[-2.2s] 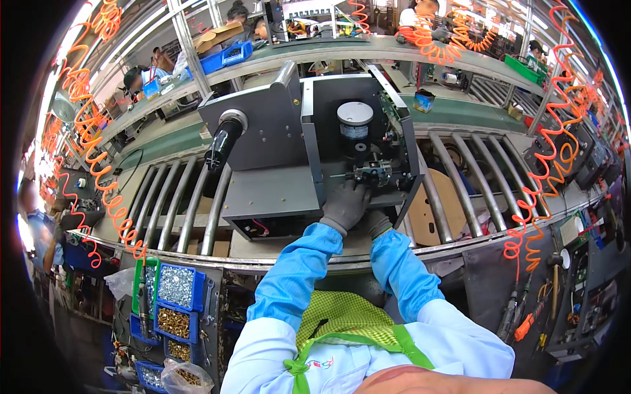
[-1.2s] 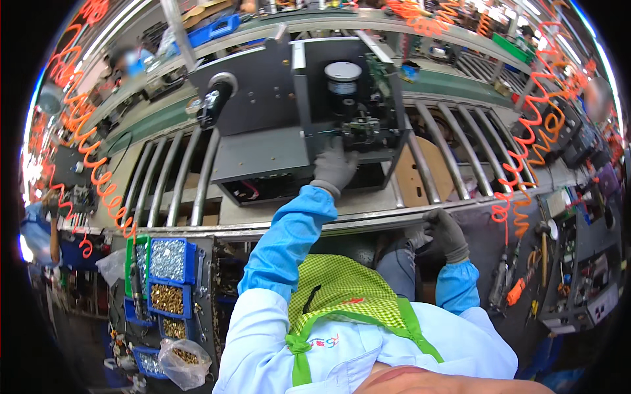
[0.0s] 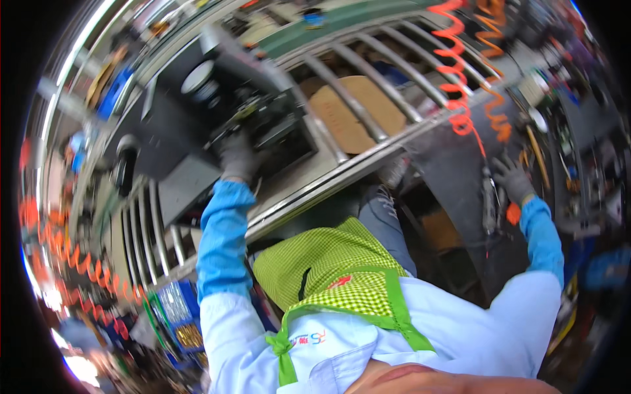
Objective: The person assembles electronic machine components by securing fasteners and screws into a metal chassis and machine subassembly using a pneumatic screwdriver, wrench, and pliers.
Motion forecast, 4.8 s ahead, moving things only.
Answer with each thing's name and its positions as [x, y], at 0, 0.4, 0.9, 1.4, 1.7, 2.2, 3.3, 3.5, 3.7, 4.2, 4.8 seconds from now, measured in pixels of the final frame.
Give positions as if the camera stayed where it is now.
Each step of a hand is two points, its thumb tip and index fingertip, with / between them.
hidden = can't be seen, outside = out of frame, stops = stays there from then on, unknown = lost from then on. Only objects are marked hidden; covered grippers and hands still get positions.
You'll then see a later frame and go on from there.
silver open-end wrench: [194, 299] [194, 299] hidden hidden hidden [223, 194] [256, 159] [261, 157] stops
right-angle pneumatic driver with orange coiled hose: [501, 195] [508, 183] [515, 169] [522, 155] [540, 163] [327, 219] [278, 198] [280, 198] stops
left hand: [266, 152]/[245, 127] [283, 158]/[262, 135] [205, 273]/[199, 270] [208, 292]/[198, 292] [200, 291]/[194, 291] [234, 203]/[236, 196] [254, 137]/[265, 141] [257, 138]/[267, 141] [256, 135]/[267, 138] [258, 137]/[270, 140] [259, 137]/[271, 142]
right hand: [504, 185]/[497, 178] [509, 192]/[500, 181] [528, 169]/[523, 158] [543, 150]/[544, 137] [549, 143]/[554, 129] [392, 212]/[380, 191] [277, 169]/[277, 178] stops

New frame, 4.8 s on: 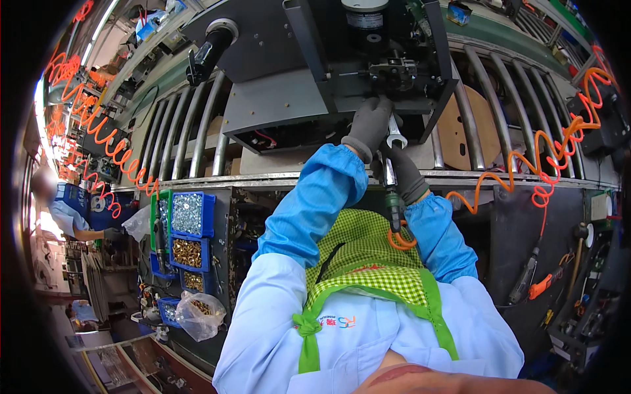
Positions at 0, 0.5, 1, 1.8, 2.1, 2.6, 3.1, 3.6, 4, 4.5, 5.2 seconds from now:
silver open-end wrench: [392, 125] [395, 125] [398, 126] [404, 118] [404, 117] [400, 119] [403, 118] [404, 119] [401, 115] [401, 138] [406, 116]
right-angle pneumatic driver with orange coiled hose: [389, 177] [390, 175] [390, 174] [384, 176] [387, 176] [387, 176] [390, 174] [390, 174] [384, 172] [397, 179] [405, 168]
left hand: [388, 100]/[395, 111] [389, 102]/[395, 110] [389, 101]/[395, 110] [389, 94]/[400, 105] [388, 91]/[396, 101] [389, 95]/[399, 104] [391, 93]/[400, 104] [389, 94]/[397, 102] [389, 95]/[398, 105] [400, 117]/[407, 120] [406, 94]/[412, 101]
right hand: [387, 143]/[374, 150] [388, 143]/[376, 148] [384, 143]/[378, 149] [379, 156]/[376, 146] [381, 155]/[376, 142] [387, 142]/[379, 146] [385, 141]/[377, 146] [384, 146]/[373, 142] [377, 160]/[370, 145] [401, 149]/[388, 151] [402, 138]/[393, 143]

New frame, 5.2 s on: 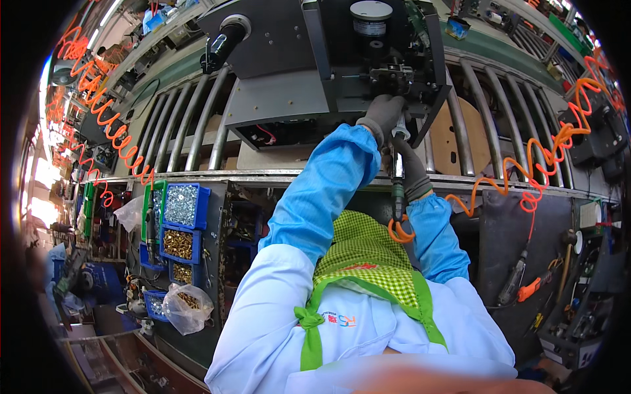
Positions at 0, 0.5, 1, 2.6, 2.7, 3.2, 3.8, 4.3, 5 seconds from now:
silver open-end wrench: [401, 120] [398, 122] [387, 119] [397, 122] stops

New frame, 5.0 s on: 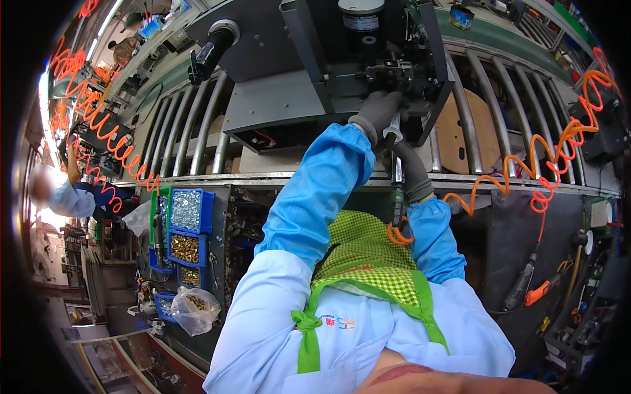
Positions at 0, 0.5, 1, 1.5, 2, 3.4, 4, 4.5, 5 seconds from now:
silver open-end wrench: [396, 119] [399, 122] [419, 127] [424, 130] [429, 131] [417, 126] [405, 124] [401, 123] [401, 122]
right-angle pneumatic driver with orange coiled hose: [397, 173] [401, 176] [386, 187] [377, 176] [378, 176] [383, 176] [391, 176] [398, 175] [398, 174]
left hand: [400, 95]/[408, 106] [397, 101]/[403, 106] [388, 89]/[395, 101] [386, 87]/[390, 98] [385, 87]/[389, 99] [387, 91]/[392, 100] [397, 94]/[401, 106] stops
right hand: [393, 143]/[389, 147] [397, 143]/[393, 146] [386, 154]/[386, 160] [380, 141]/[376, 144] [378, 141]/[375, 143] [383, 143]/[380, 142] [389, 144]/[386, 145] stops

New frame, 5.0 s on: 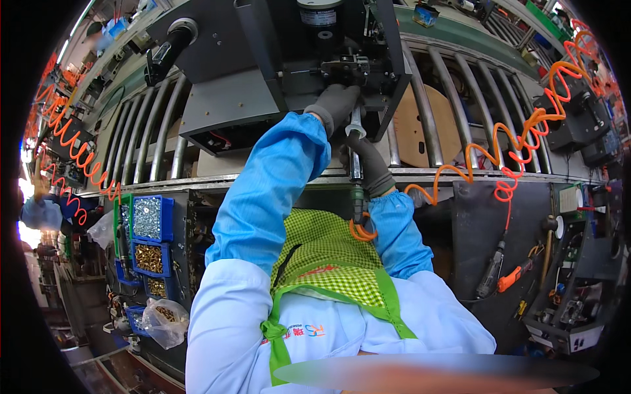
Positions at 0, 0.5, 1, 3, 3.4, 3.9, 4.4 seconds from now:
silver open-end wrench: [356, 116] [354, 116] [364, 139] hidden hidden [180, 218] [180, 218]
right-angle pneumatic driver with orange coiled hose: [356, 169] [356, 185] [543, 262] [524, 226] stops
orange and gray electric screwdriver: [515, 275] [515, 275] [515, 275] [515, 275] [515, 275] [513, 277] [468, 253]
left hand: [357, 88]/[360, 102] [353, 101]/[357, 93] [375, 118]/[378, 120] [185, 205]/[176, 196] [186, 195]/[172, 187] [259, 154]/[258, 139] [389, 156]/[393, 139]
right hand: [350, 138]/[347, 139] [365, 154]/[353, 170] [522, 269]/[543, 247] [538, 259]/[545, 246] [521, 296]/[527, 292] [524, 272]/[518, 274] [491, 249]/[472, 229]

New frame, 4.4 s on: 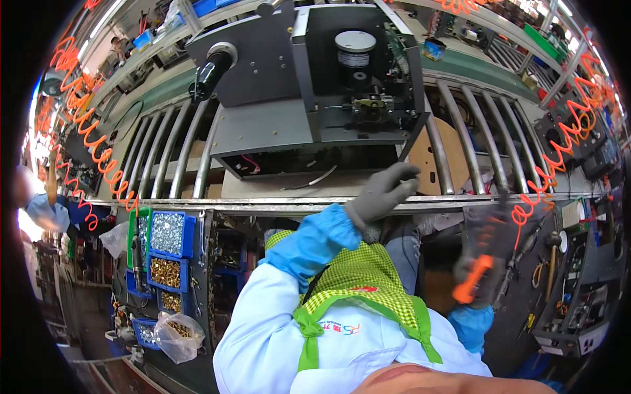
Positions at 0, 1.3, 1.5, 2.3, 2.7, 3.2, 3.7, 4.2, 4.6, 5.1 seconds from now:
right-angle pneumatic driver with orange coiled hose: [528, 244] [528, 244] [528, 244] [528, 244] [528, 244] [528, 238] [555, 254] [460, 225] [405, 250] [397, 253]
orange and gray electric screwdriver: [480, 264] [406, 205] [403, 206] [518, 307] [514, 311] [517, 310] stops
left hand: [412, 184]/[414, 169] [411, 137]/[411, 146] [409, 137]/[410, 145] [353, 137]/[349, 119] [350, 129]/[352, 114] [337, 130]/[339, 112] [340, 132]/[342, 116] [459, 181]/[466, 188] [420, 188]/[425, 200] [419, 201]/[422, 212]
right hand: [499, 260]/[481, 245] [417, 203]/[391, 196] [413, 203]/[391, 195] [527, 295]/[529, 299] [519, 297]/[527, 300] [520, 247]/[519, 235] [551, 256]/[552, 244] [441, 242]/[453, 219] [415, 288]/[413, 269] [401, 275]/[405, 262]

